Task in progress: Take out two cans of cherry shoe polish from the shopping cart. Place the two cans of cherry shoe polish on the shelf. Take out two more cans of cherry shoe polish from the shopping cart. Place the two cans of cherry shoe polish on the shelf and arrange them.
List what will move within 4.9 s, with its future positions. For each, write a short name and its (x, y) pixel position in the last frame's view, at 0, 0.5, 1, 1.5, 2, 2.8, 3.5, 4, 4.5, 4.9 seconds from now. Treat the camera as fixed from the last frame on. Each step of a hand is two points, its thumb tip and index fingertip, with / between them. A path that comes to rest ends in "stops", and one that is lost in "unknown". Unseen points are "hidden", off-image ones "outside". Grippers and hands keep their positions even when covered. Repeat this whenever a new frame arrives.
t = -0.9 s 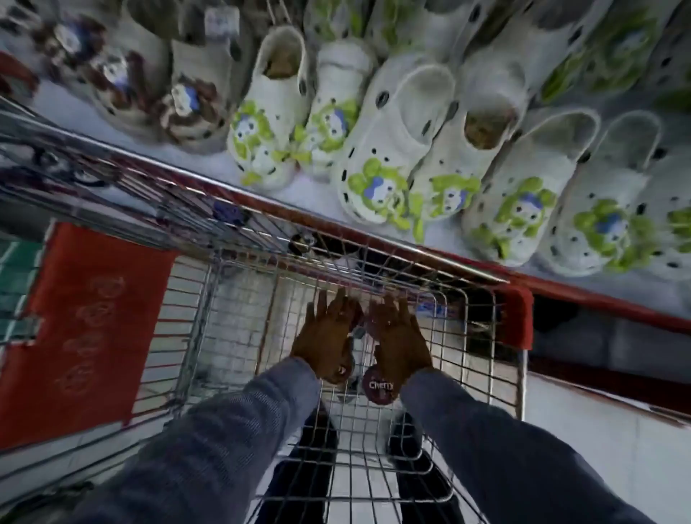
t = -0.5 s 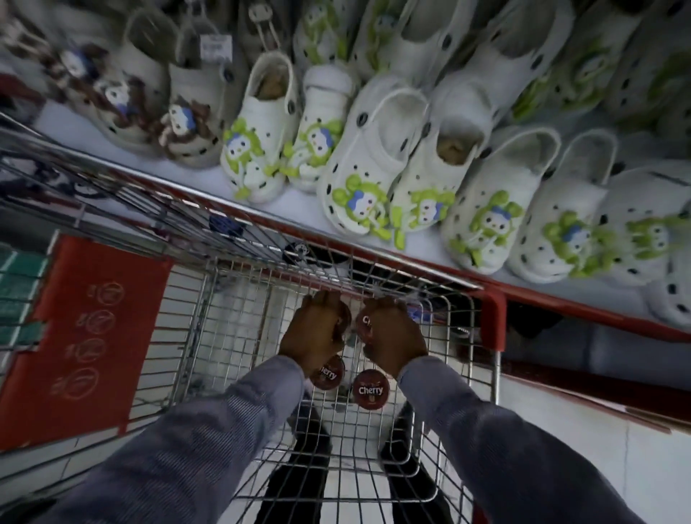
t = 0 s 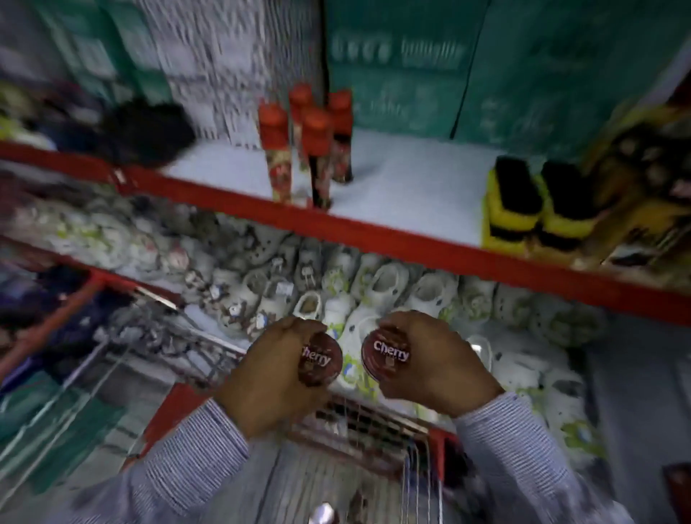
round dark red Cherry polish tin: (317, 359) (379, 190) (391, 180) (387, 185) (387, 185) (387, 185) (387, 185) (387, 185) (391, 185) (393, 183)
round dark red Cherry polish tin: (388, 352) (446, 193) (431, 186) (436, 190) (436, 190) (436, 190) (436, 190) (436, 190) (433, 189) (427, 190)
round dark red Cherry polish tin: (324, 520) (324, 520) (324, 520) (324, 520) (324, 520) (328, 433) (333, 301) (383, 200) (380, 213) (380, 213)
round dark red Cherry polish tin: outside outside outside outside outside (376, 447) (402, 304) (430, 206) (430, 220) (430, 220)
left hand: (330, 399)/(327, 330) (393, 216)/(384, 153) (404, 192)/(388, 152) (410, 207)/(413, 159) (340, 475)/(331, 418) outside/(332, 495) (353, 337)/(341, 267) (399, 214)/(382, 171) (398, 179)/(399, 178) (405, 177)/(410, 175)
right hand: (377, 390)/(372, 330) (424, 229)/(448, 163) (419, 204)/(439, 166) (434, 220)/(450, 154) (369, 500)/(378, 427) outside/(359, 523) (380, 340)/(393, 297) (416, 222)/(426, 202) (439, 172)/(434, 163) (425, 185)/(422, 186)

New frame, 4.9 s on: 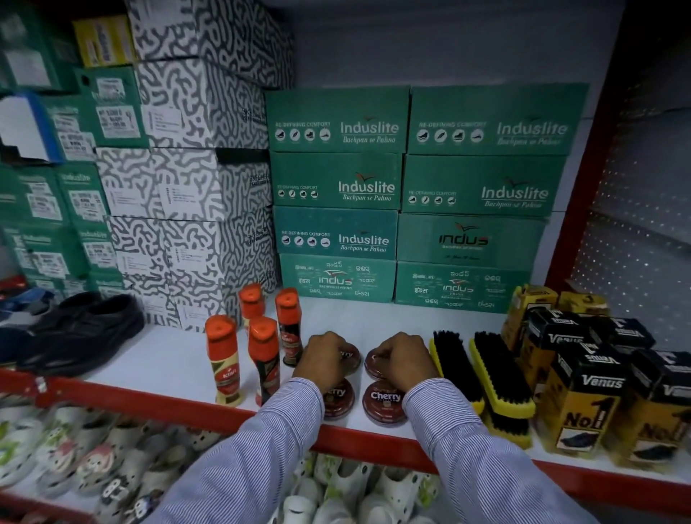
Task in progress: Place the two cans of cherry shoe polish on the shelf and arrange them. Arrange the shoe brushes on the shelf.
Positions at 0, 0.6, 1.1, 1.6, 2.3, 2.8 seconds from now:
left hand: (355, 358)/(360, 354) (347, 373)/(344, 363) (347, 411)/(346, 386) (344, 416)/(343, 389) (470, 397)/(468, 354) (471, 399)/(478, 368)
right hand: (376, 363)/(373, 363) (384, 379)/(377, 367) (371, 414)/(365, 397) (371, 412)/(365, 393) (516, 400)/(492, 349) (524, 399)/(494, 355)

